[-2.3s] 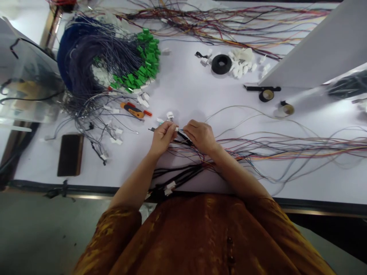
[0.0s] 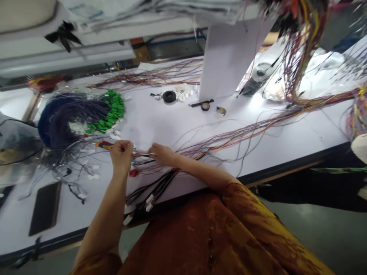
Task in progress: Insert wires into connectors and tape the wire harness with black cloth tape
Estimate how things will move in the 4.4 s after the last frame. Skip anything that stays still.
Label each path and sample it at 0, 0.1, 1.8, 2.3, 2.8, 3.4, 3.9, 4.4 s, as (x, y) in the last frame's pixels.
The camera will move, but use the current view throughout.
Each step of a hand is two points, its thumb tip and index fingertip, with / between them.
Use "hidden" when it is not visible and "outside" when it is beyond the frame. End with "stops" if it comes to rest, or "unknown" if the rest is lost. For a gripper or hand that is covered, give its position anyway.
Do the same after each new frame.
plastic-wrapped stack of tape rolls: (254, 82) (254, 82) (244, 95) (203, 103) (196, 106) (192, 105) (204, 98) hidden
right hand: (148, 157)/(148, 155) (154, 158)/(154, 151) (246, 80)/(253, 91) (187, 101)/(196, 107) (200, 115)/(210, 92) (196, 124)/(199, 109) (205, 112)/(208, 101) (206, 94)/(207, 88)

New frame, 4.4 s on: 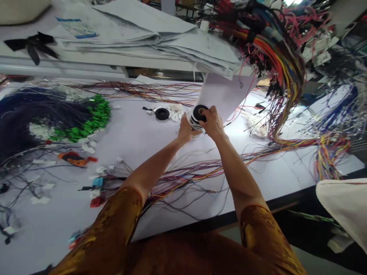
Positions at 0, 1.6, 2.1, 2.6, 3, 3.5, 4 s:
black cloth tape roll: (200, 113) (172, 200) (176, 206) (163, 206) (161, 214) (161, 220) (159, 210)

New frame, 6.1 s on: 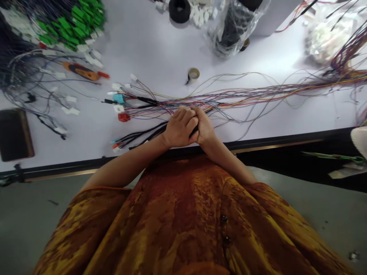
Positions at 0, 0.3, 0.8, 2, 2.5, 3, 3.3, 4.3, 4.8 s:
multicolored wire harness with connectors: (198, 102) (198, 102) (198, 102) (198, 102) (198, 102) (198, 102) (198, 110) (191, 111) (188, 110)
black cloth tape roll: (194, 127) (194, 109) (182, 139) (164, 144) (181, 141) (184, 160) (183, 161) (162, 78) (168, 77)
left hand: (200, 132)/(198, 123) (200, 118)/(185, 102) (186, 136)/(176, 136) outside unknown

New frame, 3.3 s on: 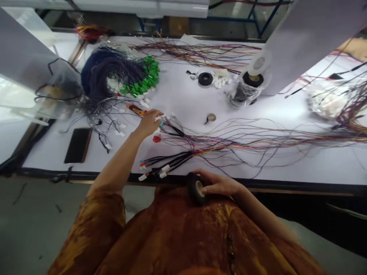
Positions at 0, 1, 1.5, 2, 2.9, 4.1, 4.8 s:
multicolored wire harness with connectors: (212, 145) (207, 145) (204, 144) (204, 144) (203, 144) (205, 146) (208, 144)
black cloth tape roll: (197, 189) (188, 120) (192, 119) (192, 119) (192, 119) (185, 119) (183, 131)
left hand: (162, 121)/(164, 116) (170, 116)/(169, 118) (164, 117)/(163, 116) (163, 122)/(163, 123) (168, 128)/(165, 133) (172, 122)/(168, 126) (174, 118)/(169, 123)
right hand: (202, 191)/(190, 176) (186, 113)/(186, 113) (169, 122)/(168, 125) (166, 128)/(165, 129) (168, 130)/(167, 135) (187, 116)/(189, 113) (182, 134)/(181, 123)

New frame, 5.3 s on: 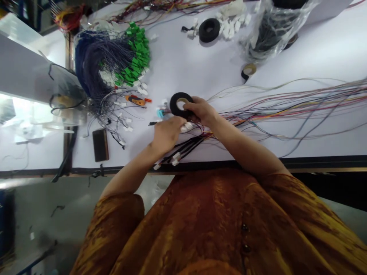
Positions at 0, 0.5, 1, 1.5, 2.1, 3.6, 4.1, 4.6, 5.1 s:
multicolored wire harness with connectors: (224, 122) (218, 132) (219, 131) (222, 135) (219, 136) (222, 138) (248, 102) (223, 123) (228, 118)
black cloth tape roll: (182, 105) (204, 113) (173, 120) (175, 129) (201, 118) (201, 117) (210, 100) (195, 145) (208, 93)
left hand: (181, 122)/(183, 123) (185, 112)/(184, 110) (186, 108)/(183, 113) (188, 139)/(192, 138) (179, 120)/(181, 122) (185, 122)/(185, 125) (190, 110)/(187, 116) (190, 123)/(187, 129) (193, 132)/(197, 134)
right hand: (183, 104)/(186, 103) (204, 109)/(205, 103) (174, 141)/(174, 125) (175, 126)/(180, 121) (201, 120)/(204, 110) (198, 115)/(200, 109) (206, 113)/(210, 85) (194, 150)/(195, 132) (200, 132)/(195, 123)

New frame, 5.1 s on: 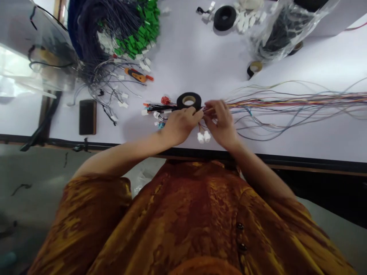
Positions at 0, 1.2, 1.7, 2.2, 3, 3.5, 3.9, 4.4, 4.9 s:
multicolored wire harness with connectors: (229, 107) (219, 111) (218, 112) (231, 112) (215, 109) (216, 107) (211, 106) (208, 107) (223, 103)
black cloth tape roll: (189, 102) (189, 102) (189, 102) (189, 102) (189, 102) (212, 78) (187, 78) (173, 86) (179, 82)
left hand: (193, 117)/(196, 119) (188, 112)/(189, 116) (191, 113)/(188, 116) unknown
right hand: (200, 118)/(197, 108) (182, 128)/(182, 131) (194, 106)/(194, 94) (196, 95)/(198, 92) (167, 101)/(169, 106) (207, 81)/(206, 82) (192, 72)/(192, 69) (172, 80)/(170, 80) (180, 83)/(175, 75)

